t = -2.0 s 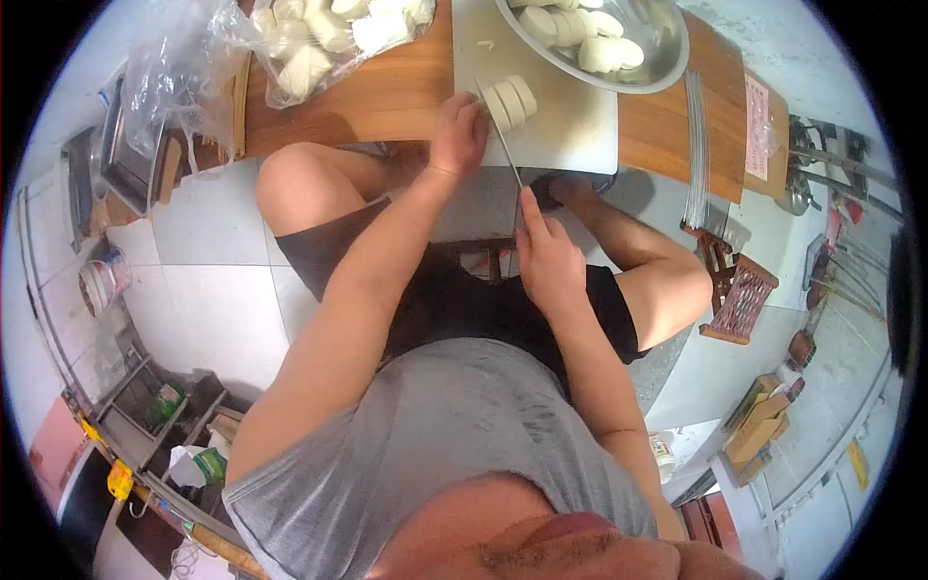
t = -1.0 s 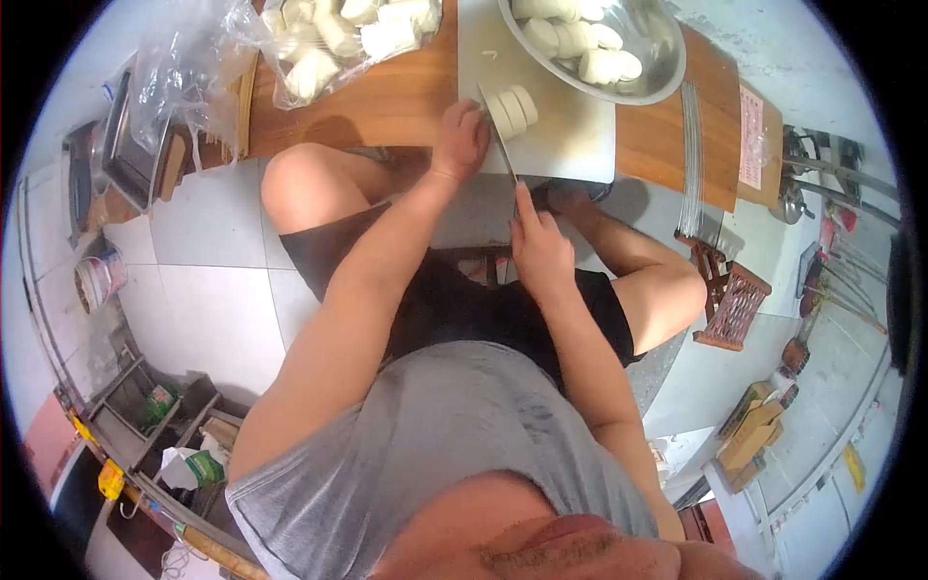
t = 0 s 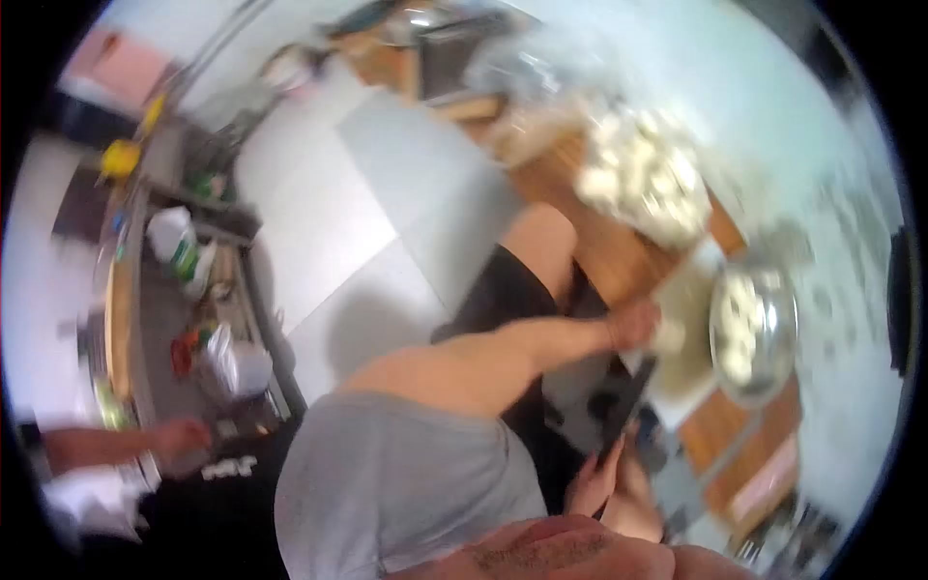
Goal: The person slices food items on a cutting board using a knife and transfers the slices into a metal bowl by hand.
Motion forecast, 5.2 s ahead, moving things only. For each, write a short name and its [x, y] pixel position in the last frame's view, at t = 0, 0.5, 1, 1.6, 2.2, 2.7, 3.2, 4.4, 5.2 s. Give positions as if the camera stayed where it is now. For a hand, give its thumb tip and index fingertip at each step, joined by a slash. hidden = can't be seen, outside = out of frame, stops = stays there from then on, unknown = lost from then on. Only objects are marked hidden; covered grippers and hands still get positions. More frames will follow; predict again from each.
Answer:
steel cleaver: [628, 402] [677, 460] [713, 507] [717, 506] [708, 508] [712, 510] [710, 503] [714, 512] [675, 375]
white steamed bun: [666, 333] [676, 335] [700, 331] [743, 371] hidden hidden hidden hidden hidden
white steamed bun: [597, 184] [597, 184] [597, 184] [597, 184] hidden hidden hidden [668, 330] [662, 332]
left hand: [650, 330]/[650, 324] [668, 363]/[682, 331] [702, 358]/[707, 312] [718, 305]/[719, 288] [621, 171]/[618, 162] [641, 166]/[641, 147] [627, 176]/[629, 154] [673, 332]/[662, 303] [653, 342]/[668, 311]
right hand: [598, 453]/[624, 434] [630, 476]/[657, 466] [665, 527]/[686, 527] [669, 529]/[689, 530] [671, 530]/[685, 530] [675, 530]/[691, 529] [674, 522]/[692, 518] [669, 542]/[689, 536] [633, 419]/[661, 405]

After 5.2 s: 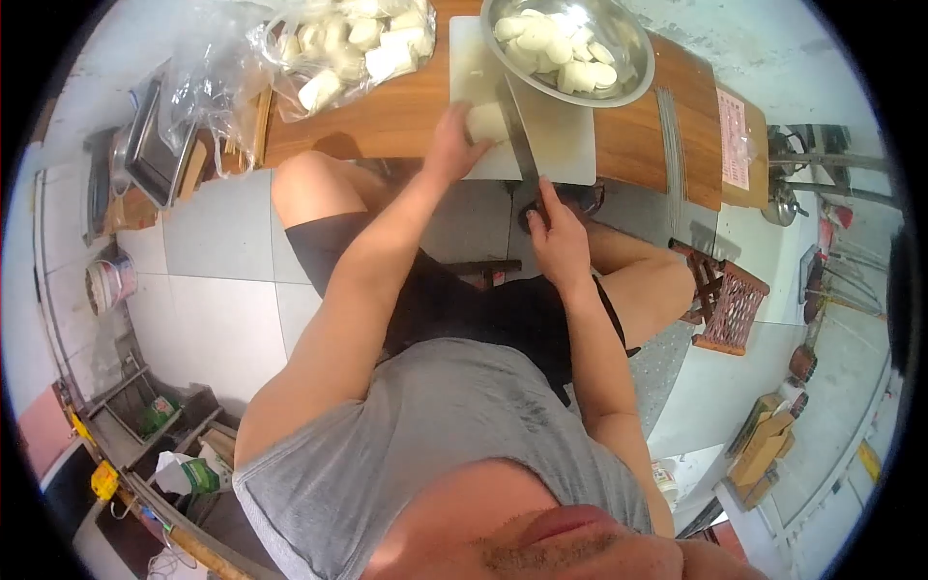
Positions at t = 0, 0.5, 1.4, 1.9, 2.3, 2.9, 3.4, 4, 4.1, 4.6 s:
steel cleaver: [523, 144] [506, 147] [511, 152] [509, 152] [506, 147] [500, 135] [501, 138] [494, 125] stops
left hand: [488, 138]/[469, 105] [485, 137]/[482, 114] [480, 123]/[480, 111] [441, 109]/[446, 104] [484, 124]/[482, 110] stops
right hand: [533, 215]/[542, 178] [519, 218]/[524, 180] [518, 217]/[522, 178] [519, 215]/[523, 176] [518, 216]/[522, 175] [511, 206]/[517, 168] [511, 206]/[516, 168] [507, 185]/[511, 151] stops

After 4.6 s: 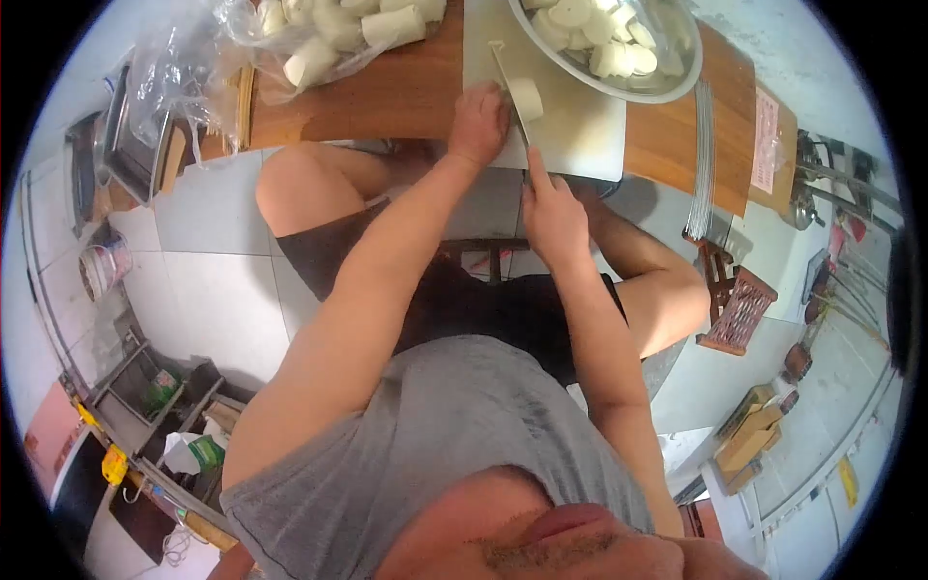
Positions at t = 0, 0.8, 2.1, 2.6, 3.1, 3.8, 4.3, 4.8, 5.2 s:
steel cleaver: [518, 117] [533, 153] [552, 140] [550, 144] [547, 139] [537, 114] [541, 129] [547, 141] [554, 171]
left hand: [505, 108]/[504, 93] [504, 108]/[498, 84] [526, 112]/[521, 92] [524, 112]/[523, 90] [526, 110]/[525, 93] [525, 112]/[525, 94] [523, 112]/[522, 96] [523, 111]/[522, 92] [491, 117]/[483, 89]
right hand: [528, 192]/[534, 152] [548, 242]/[557, 200] [564, 227]/[571, 186] [560, 227]/[568, 186] [557, 220]/[564, 178] [549, 192]/[555, 152] [551, 198]/[556, 161] [555, 209]/[562, 170] [559, 250]/[572, 212]

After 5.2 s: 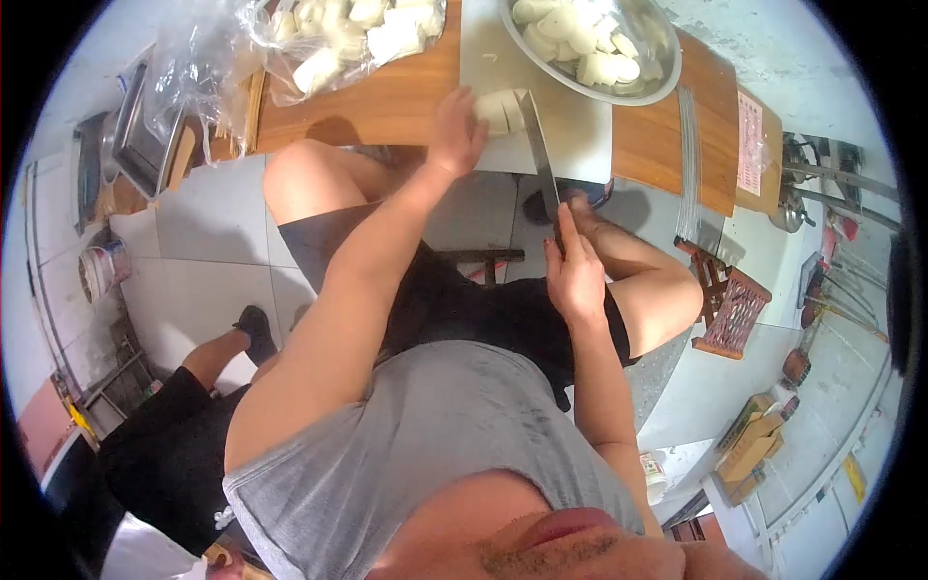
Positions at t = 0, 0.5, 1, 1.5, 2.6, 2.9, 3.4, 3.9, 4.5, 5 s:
steel cleaver: [544, 167] [509, 151] [509, 157] [506, 151] [493, 129] [499, 138] [489, 119] [526, 192] [574, 199] [574, 195]
left hand: [485, 122]/[478, 96] [486, 126]/[483, 108] [484, 127]/[482, 106] [481, 125]/[480, 105] [486, 128]/[482, 113] [484, 127]/[482, 112] [482, 126]/[481, 112] [489, 128]/[480, 103] [495, 139]/[486, 98] [537, 131]/[517, 83]
right hand: [550, 242]/[561, 204] [523, 228]/[528, 186] [521, 230]/[525, 188] [519, 227]/[523, 185] [508, 198]/[512, 159] [510, 205]/[514, 166] [502, 188]/[506, 150] [542, 269]/[551, 231] [574, 263]/[590, 232] [574, 261]/[590, 229]

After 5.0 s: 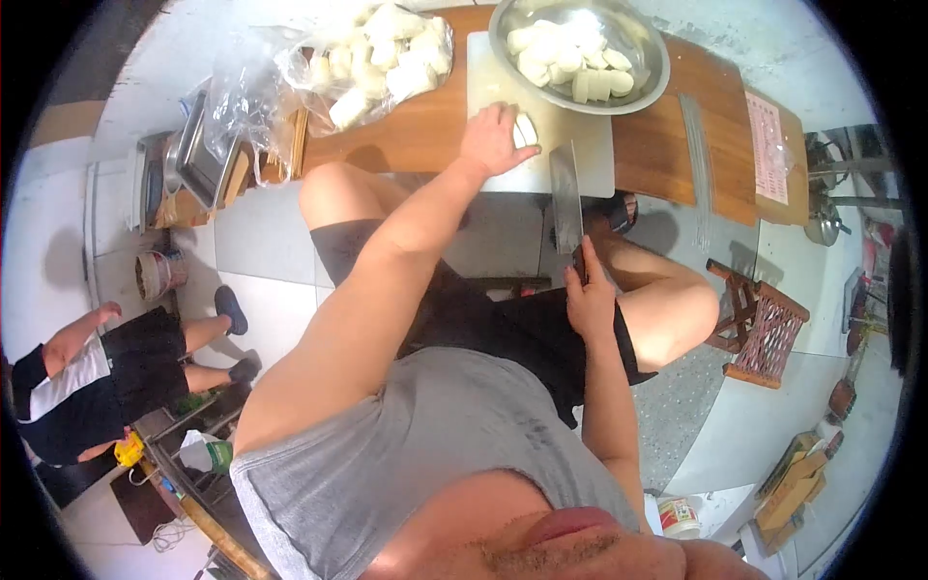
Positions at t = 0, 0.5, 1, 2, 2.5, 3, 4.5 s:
white steamed bun: [518, 132] [518, 130] [558, 91] [639, 82] [626, 83] stops
white steamed bun: [410, 78] [410, 78] [410, 78] [410, 78] [410, 78] [410, 78] [386, 114]
left hand: [534, 150]/[512, 107] [535, 149]/[517, 110] [582, 106]/[565, 76] [654, 94]/[638, 67] [293, 99]/[298, 101] [385, 49]/[370, 33] [392, 134]/[355, 101]

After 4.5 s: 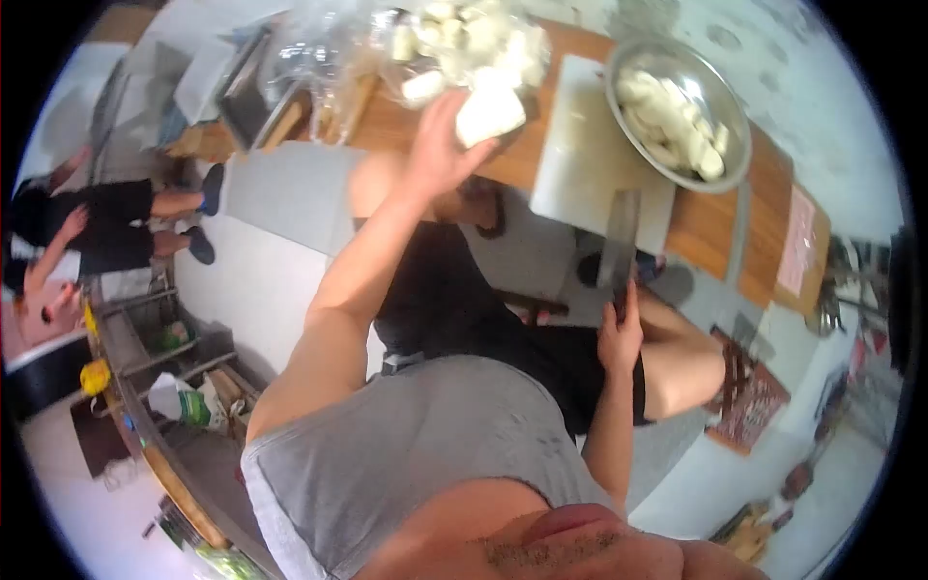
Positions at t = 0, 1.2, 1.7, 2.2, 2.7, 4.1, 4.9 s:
steel cleaver: [621, 252] [591, 196] [590, 196] [590, 194] [591, 193] [583, 173] [583, 181]
white steamed bun: [490, 116] [582, 171] stops
left hand: [491, 139]/[464, 92] [573, 189]/[573, 154] [574, 191]/[568, 150] [571, 181]/[565, 146] [577, 181]/[575, 152] stops
right hand: [608, 306]/[628, 281] [591, 266]/[604, 234] [588, 266]/[602, 233] [590, 265]/[602, 233] [588, 265]/[601, 230] [584, 243]/[595, 210] [580, 248]/[593, 214]

